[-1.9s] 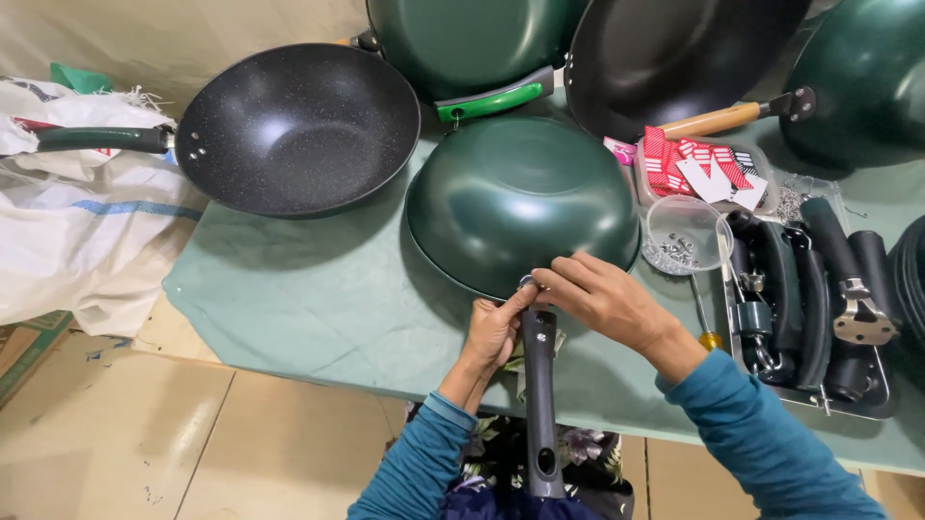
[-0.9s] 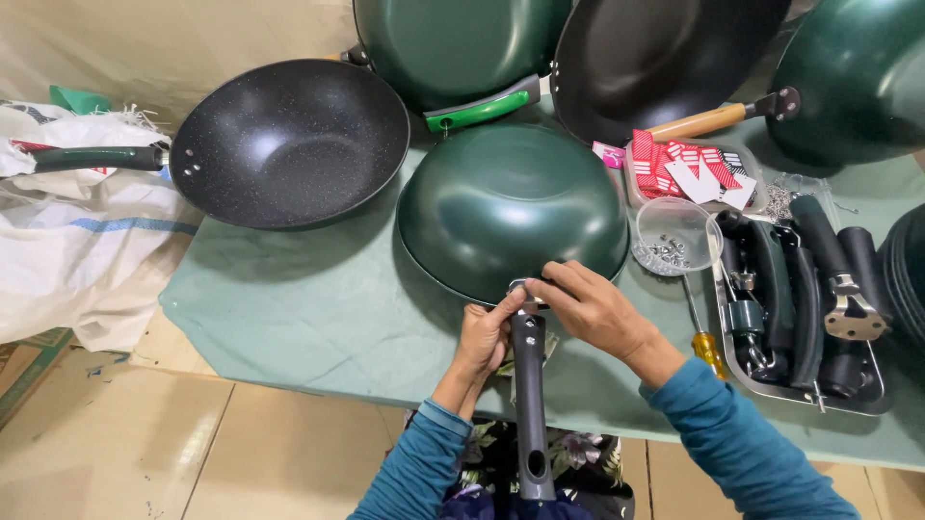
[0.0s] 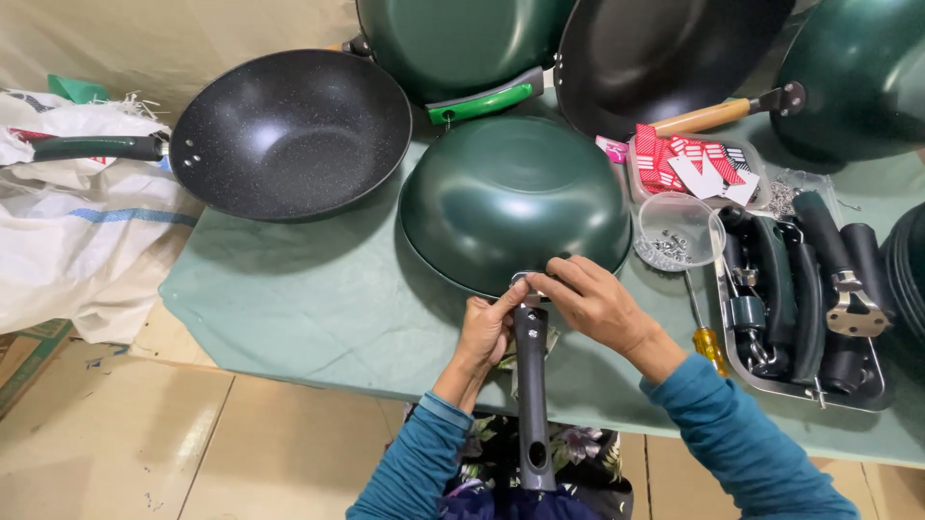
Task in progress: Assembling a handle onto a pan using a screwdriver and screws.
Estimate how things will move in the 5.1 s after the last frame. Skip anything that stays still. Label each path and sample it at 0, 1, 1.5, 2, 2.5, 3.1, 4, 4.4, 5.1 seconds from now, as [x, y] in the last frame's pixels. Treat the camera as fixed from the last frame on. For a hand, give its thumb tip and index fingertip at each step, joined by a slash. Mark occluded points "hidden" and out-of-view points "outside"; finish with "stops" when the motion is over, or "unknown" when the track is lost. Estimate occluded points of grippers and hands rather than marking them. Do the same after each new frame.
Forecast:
right hand: [547, 282]/[532, 277] [543, 277]/[537, 272] [543, 276]/[538, 270] [539, 283]/[533, 275] [546, 282]/[531, 276] [541, 283]/[529, 279] [574, 278]/[538, 277] [572, 276]/[552, 293] [540, 276]/[532, 279]

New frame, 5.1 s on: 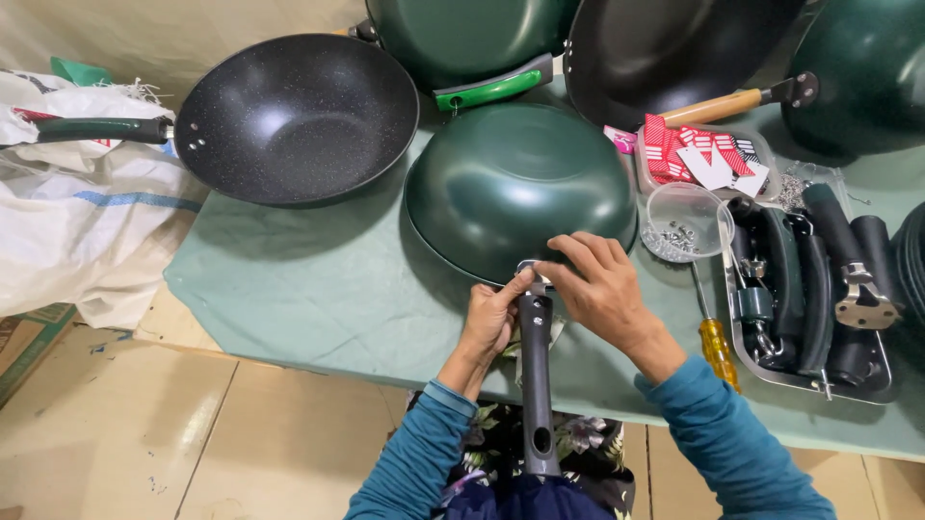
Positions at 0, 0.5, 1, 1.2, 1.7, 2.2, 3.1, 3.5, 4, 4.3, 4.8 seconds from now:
green wok pan: [520, 194] [520, 193] [521, 196] [519, 203] [527, 209] stops
black pan handle with metal bracket: [536, 377] [534, 375] [530, 373] [526, 380] [553, 402] stops
clear round plastic cup of screws: [685, 222] [685, 222] [685, 222] [685, 222] [685, 222] [690, 223] [683, 234] [679, 232] [704, 228] stops
left hand: [540, 273]/[535, 273] [533, 277]/[528, 272] [526, 283]/[522, 274] [520, 294]/[517, 284] [499, 331]/[460, 295] [677, 217]/[685, 218] [679, 198]/[670, 197] [670, 199]/[669, 191] [663, 227]/[661, 218] [630, 265]/[624, 250] [505, 293]/[511, 286]
right hand: [549, 264]/[541, 267] [547, 264]/[543, 269] [552, 273]/[544, 278] [548, 287]/[544, 290] [580, 292]/[560, 289] [690, 217]/[683, 213] [696, 215]/[691, 218] [695, 216]/[691, 217] [689, 217]/[681, 219] [640, 252]/[633, 253] [616, 286]/[614, 286]

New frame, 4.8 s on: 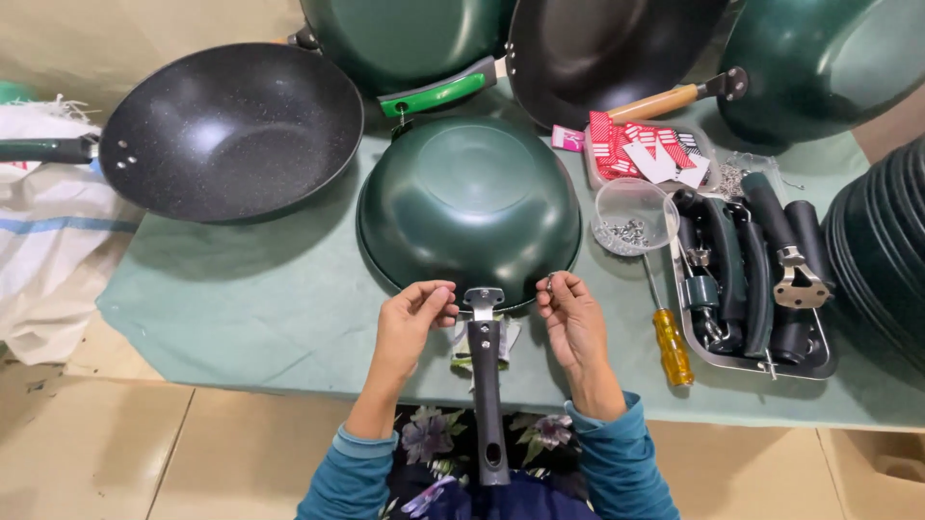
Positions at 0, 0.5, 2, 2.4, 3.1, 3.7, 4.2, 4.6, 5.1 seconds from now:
green wok pan: [468, 214] [468, 214] [471, 196] stops
small metal nut: [549, 280] [539, 294] [557, 287] [558, 298] [560, 319] [560, 319] hidden hidden hidden
left hand: [443, 291]/[450, 284] [456, 313]/[444, 303] [485, 278]/[473, 248] [482, 274]/[471, 245] [483, 273]/[472, 252] [483, 265]/[472, 250] [485, 272]/[471, 249] [487, 269]/[474, 248] [489, 268]/[476, 256]
right hand: [557, 277]/[555, 277] [544, 289]/[544, 286] [561, 294]/[559, 290] [519, 300]/[520, 287] [494, 286]/[508, 272] [494, 276]/[502, 264] [558, 278]/[527, 268] [557, 316]/[554, 297] [576, 330]/[566, 327]

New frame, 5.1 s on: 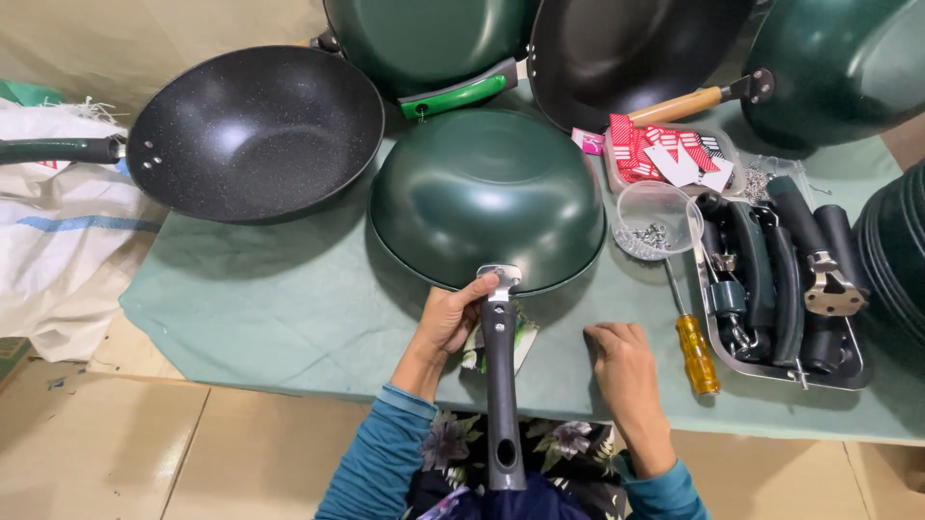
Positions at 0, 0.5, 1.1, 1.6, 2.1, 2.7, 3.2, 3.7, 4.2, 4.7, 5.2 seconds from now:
small metal nut: hidden [544, 284] [506, 277] [506, 278] [506, 277] [504, 278] [508, 276] [505, 276] [504, 277] [507, 279] [512, 282]
left hand: [510, 274]/[497, 261] [502, 278]/[491, 255] [504, 277]/[492, 256] [504, 278]/[493, 254] [499, 278]/[488, 254] [502, 275]/[493, 256] [496, 276]/[487, 258] [491, 275]/[483, 256] [490, 279]/[482, 263] [497, 276]/[489, 257] [507, 279]/[496, 262]
right hand: [596, 337]/[585, 334] [552, 295]/[544, 283] [518, 284]/[509, 275] [524, 285]/[511, 278] [516, 286]/[512, 275] [521, 284]/[507, 278] [542, 289]/[516, 280] [560, 292]/[529, 301] [556, 295]/[524, 307] [530, 289]/[522, 279] [515, 287]/[522, 283]

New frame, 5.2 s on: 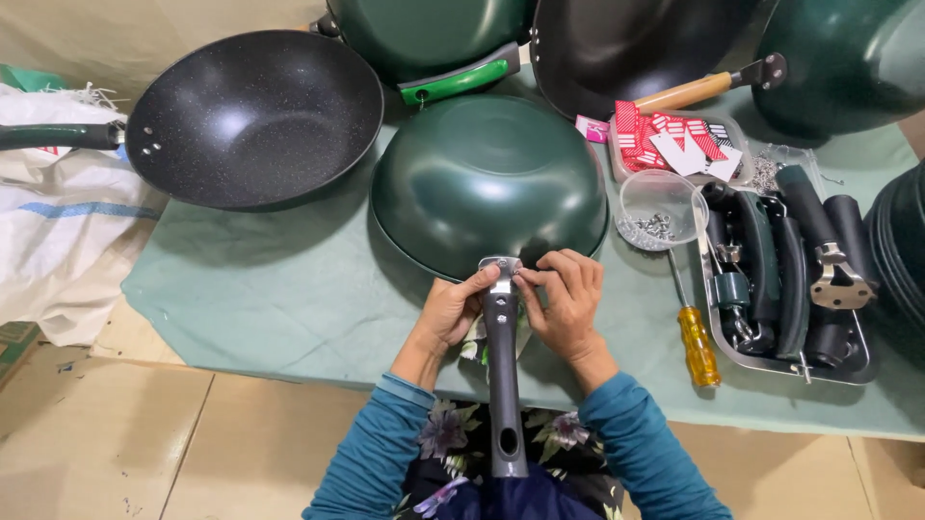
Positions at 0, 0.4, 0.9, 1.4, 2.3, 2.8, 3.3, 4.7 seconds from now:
black pan handle with metal bracket: [503, 376] [506, 377] [503, 375] [517, 310] stops
left hand: [509, 268]/[500, 250] [514, 270]/[502, 249] [509, 276]/[498, 258] [475, 294]/[458, 297] [661, 200]/[662, 199] [661, 191]/[657, 197] [658, 192]/[657, 198] [660, 183]/[662, 183]
right hand: [518, 275]/[525, 272] [517, 276]/[523, 274] [514, 279]/[521, 276] [513, 284]/[515, 283] [675, 201]/[673, 198] [674, 200]/[668, 206] [681, 198]/[670, 206] [693, 174]/[692, 166]

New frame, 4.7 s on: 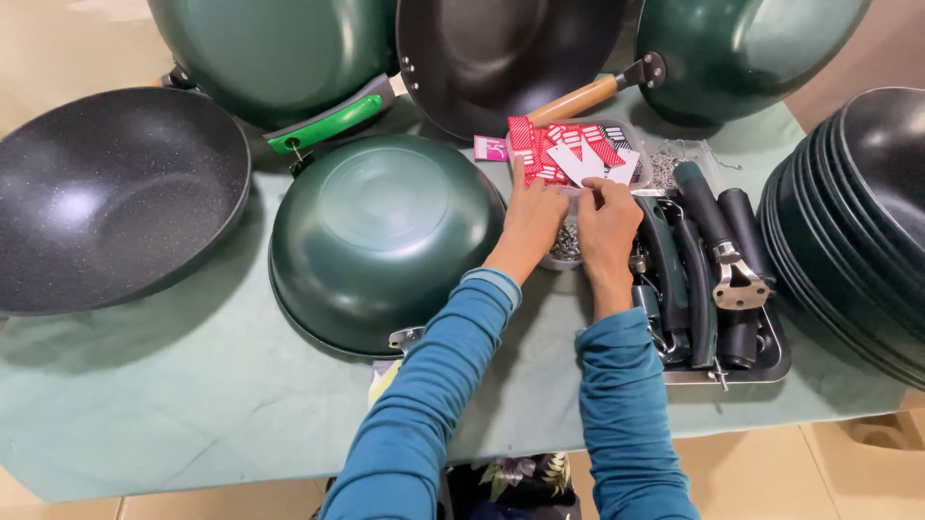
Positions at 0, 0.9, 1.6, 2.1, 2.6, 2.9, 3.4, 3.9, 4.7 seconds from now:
clear round plastic cup of screws: [567, 234] [575, 237] [579, 233] [578, 235] [567, 231] [575, 233] [563, 230] [562, 234] [546, 232]
left hand: [558, 204]/[561, 202] [576, 204]/[572, 196] [566, 207]/[561, 196] [572, 207]/[566, 200] [557, 195]/[554, 192] [571, 197]/[566, 191] [589, 204]/[570, 195] [586, 210]/[572, 201] [473, 212]/[472, 203]
right hand: [588, 190]/[586, 182] [590, 191]/[587, 183] [600, 179]/[600, 172] [596, 181]/[596, 172] [602, 176]/[604, 165] [597, 176]/[600, 165] [599, 178]/[600, 165] [601, 181]/[603, 168] [588, 171]/[588, 159]

